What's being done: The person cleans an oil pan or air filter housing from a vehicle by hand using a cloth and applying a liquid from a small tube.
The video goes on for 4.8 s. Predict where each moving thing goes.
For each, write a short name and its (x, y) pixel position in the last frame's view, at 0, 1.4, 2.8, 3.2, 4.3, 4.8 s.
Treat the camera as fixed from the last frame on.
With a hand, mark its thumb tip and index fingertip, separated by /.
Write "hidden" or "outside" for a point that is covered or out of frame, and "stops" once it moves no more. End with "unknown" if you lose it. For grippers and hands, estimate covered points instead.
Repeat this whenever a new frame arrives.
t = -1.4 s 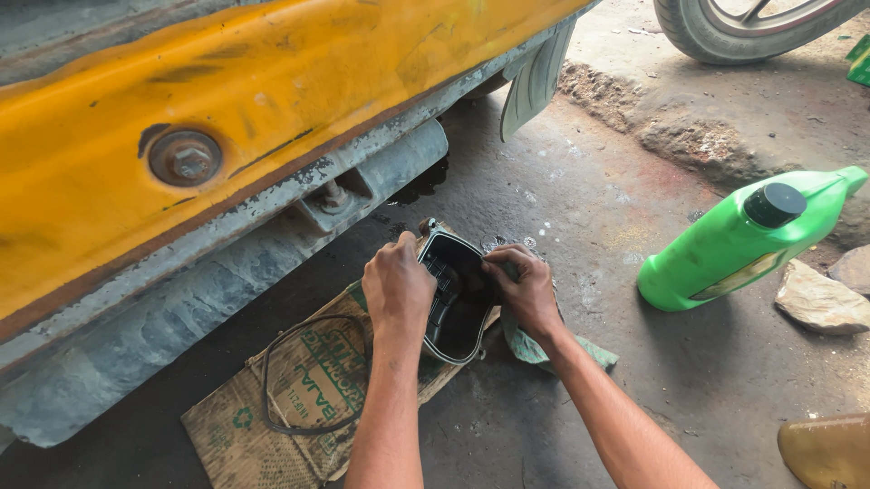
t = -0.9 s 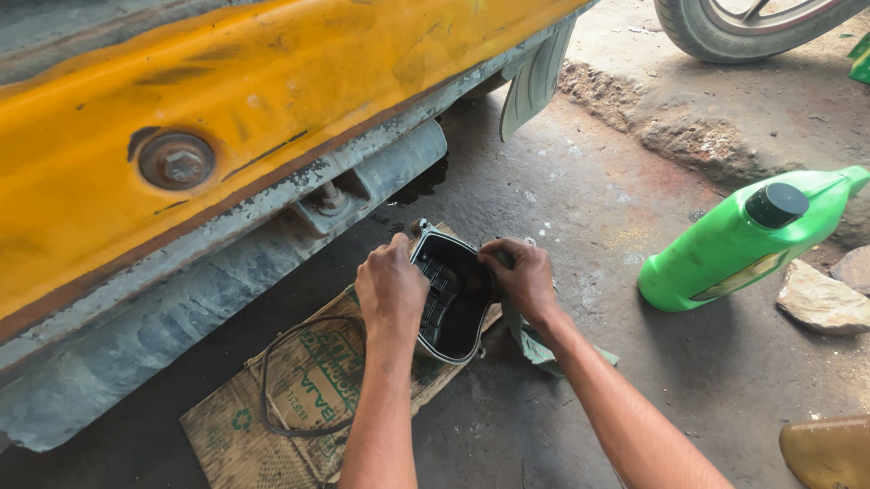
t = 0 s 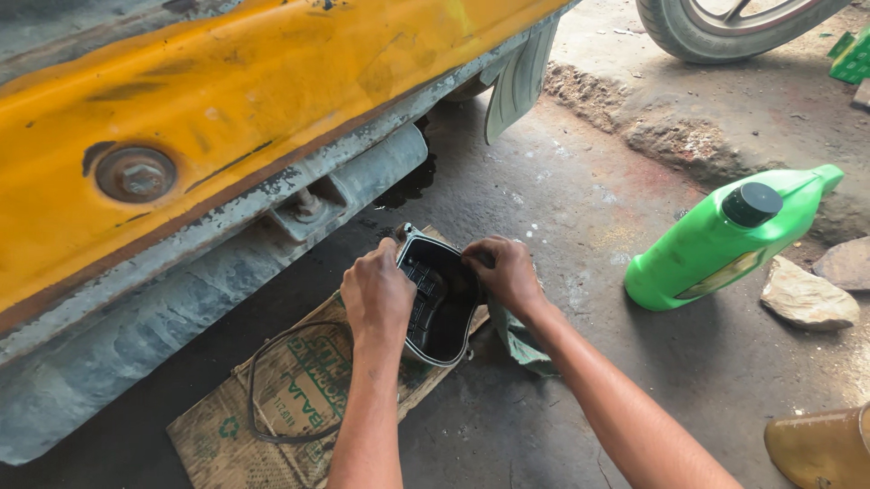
black metal oil pan: (438, 299) (447, 311) (421, 330) (403, 312) (410, 329) (420, 330)
green cloth rag: (523, 340) (556, 370) (556, 408) (525, 397) (540, 399) (527, 407)
left hand: (390, 266)/(393, 261) (408, 281)/(407, 277) (393, 330)/(390, 352) (394, 343)/(355, 360) (434, 369)/(391, 361) (407, 322)/(351, 300)
right hand: (468, 260)/(465, 250) (485, 323)/(482, 313) (479, 359)/(477, 347) (457, 312)/(455, 298) (456, 343)/(458, 329) (470, 317)/(471, 298)

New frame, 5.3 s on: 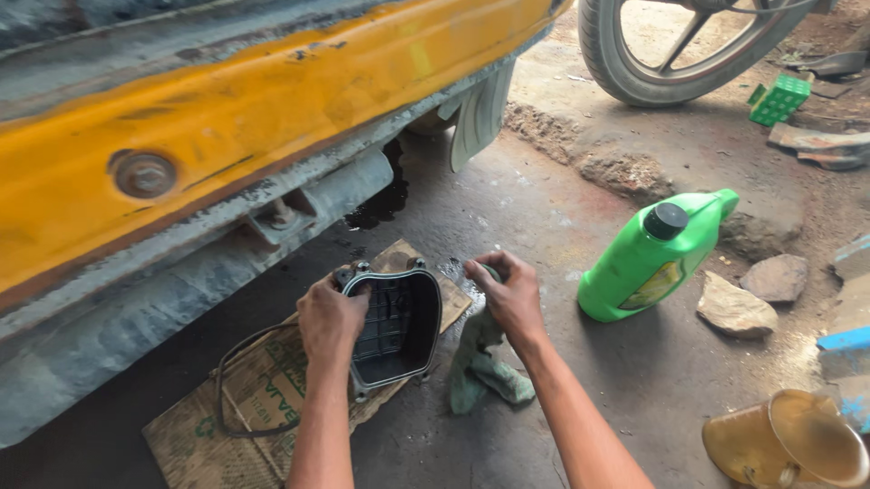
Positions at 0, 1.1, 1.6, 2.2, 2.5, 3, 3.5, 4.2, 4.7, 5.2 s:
black metal oil pan: (391, 326) (424, 322) (420, 318) (415, 316) (416, 316) (413, 313) (405, 313) (394, 317) (373, 326) (372, 335)
green cloth rag: (480, 361) (466, 368) (468, 365) (464, 365) (462, 364) (468, 365) (474, 364) (466, 374) (470, 379) (492, 389)
left hand: (368, 285)/(355, 279) (404, 285)/(396, 253) (397, 283)/(388, 253) (392, 281)/(382, 253) (391, 280)/(379, 255) (388, 279)/(374, 254) (372, 282)/(364, 254) (356, 292)/(346, 265) (323, 314)/(318, 292) (323, 340)/(321, 322)
right hand: (471, 264)/(472, 262) (451, 286)/(452, 277) (446, 286)/(444, 275) (440, 278)/(434, 269) (439, 270)/(442, 264) (434, 274)/(427, 264) (442, 276)/(431, 268) (438, 280)/(432, 269) (426, 314)/(423, 302) (435, 362)/(434, 347)

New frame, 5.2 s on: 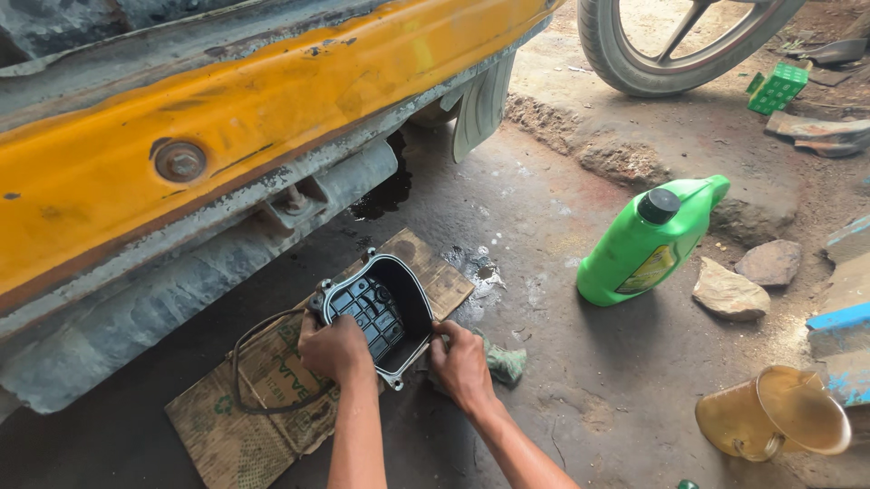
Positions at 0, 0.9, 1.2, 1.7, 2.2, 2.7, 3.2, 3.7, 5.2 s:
black metal oil pan: (378, 312) (390, 334) (394, 335) (377, 328) (360, 310) (383, 309) (395, 301) stops
green cloth rag: (492, 361) (473, 422) (459, 446) (465, 460) (467, 454) (454, 451) (435, 444) (432, 446) (421, 444)
left hand: (333, 316)/(331, 301) (348, 353)/(334, 333) (345, 346)/(334, 331) (330, 358)/(318, 335) (330, 341)/(300, 337) (351, 321)/(321, 312) (354, 317)/(347, 301) stops
right hand: (438, 337)/(437, 324) (424, 395)/(422, 386) (411, 430)/(406, 426) (469, 383)/(468, 385) (439, 372)/(439, 377) (412, 367)/(414, 357) (381, 357)/(382, 349) (379, 358)/(378, 349) (368, 365)/(365, 351)

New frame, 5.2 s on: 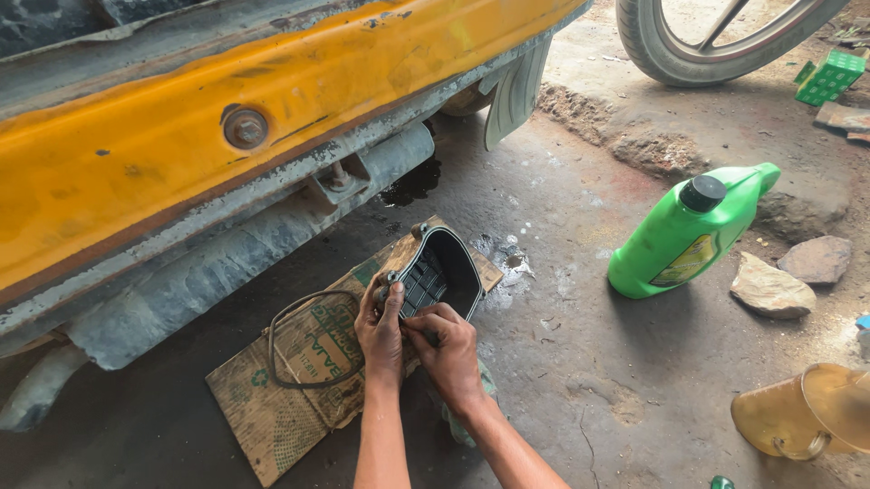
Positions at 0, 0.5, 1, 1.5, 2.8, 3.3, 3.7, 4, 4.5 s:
green cloth rag: (459, 410) (470, 418) (484, 428) (491, 426) (499, 406) (493, 398) (485, 393) stops
left hand: (397, 287)/(388, 272) (392, 286)/(388, 273) (393, 283)/(393, 274) (403, 287)/(396, 273) (395, 275)/(393, 266) (389, 273)/(390, 265) stops
right hand: (409, 333)/(407, 319) (412, 336)/(406, 324) (420, 345)/(419, 338) (457, 360)/(456, 357) (479, 325)/(478, 316) (475, 316)/(478, 310) (470, 312)/(471, 310) (467, 319)/(463, 313) (471, 311)/(473, 308)

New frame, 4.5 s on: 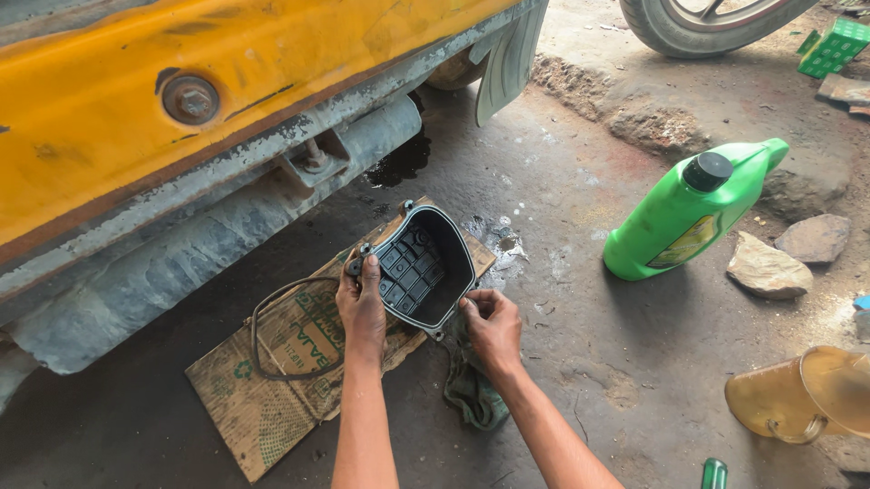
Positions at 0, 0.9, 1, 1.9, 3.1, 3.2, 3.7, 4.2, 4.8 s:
green cloth rag: (474, 387) (492, 389) (477, 403) (504, 400) (515, 385) stops
black rubber gasket ring: (300, 327) (300, 327) (300, 327) (300, 327) (463, 280) (471, 279) (467, 270) (484, 301) (432, 274)
left hand: (372, 258)/(374, 250) (376, 260)/(377, 252) (375, 261)/(378, 255) (372, 292)/(378, 297) (442, 297)/(430, 292) (427, 286)/(410, 281) (417, 267)/(411, 275) (457, 260)/(447, 248) (374, 264)/(366, 266)
right hand: (465, 301)/(467, 298) (443, 330)/(447, 331) (414, 385)/(412, 384) (503, 345)/(507, 332) (519, 285)/(517, 278) (522, 292)/(521, 284) (519, 286)/(520, 273) (477, 246)/(463, 233) (481, 237)/(481, 227)

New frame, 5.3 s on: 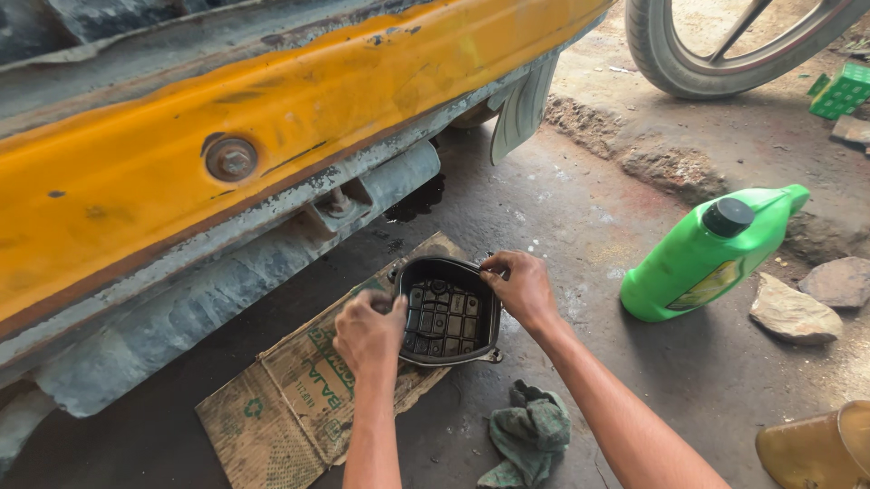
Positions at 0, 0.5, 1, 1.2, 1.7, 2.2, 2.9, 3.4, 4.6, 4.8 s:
left hand: (397, 301)/(386, 301) (420, 254)/(418, 246) (419, 258)/(419, 253) (440, 250)/(420, 259) (448, 251)/(422, 257) (432, 260)/(410, 263) (411, 312)/(397, 300) (404, 307)/(396, 306) (414, 299)/(394, 302) (408, 336)/(391, 318)
right hand: (485, 275)/(484, 265) (485, 272)/(483, 272) (481, 274)/(483, 271) (476, 274)/(481, 274) (471, 267)/(482, 276) (496, 297)/(492, 303) (491, 335)/(487, 329) (495, 351)/(499, 335) (493, 355)/(505, 334) (480, 361)/(500, 333)

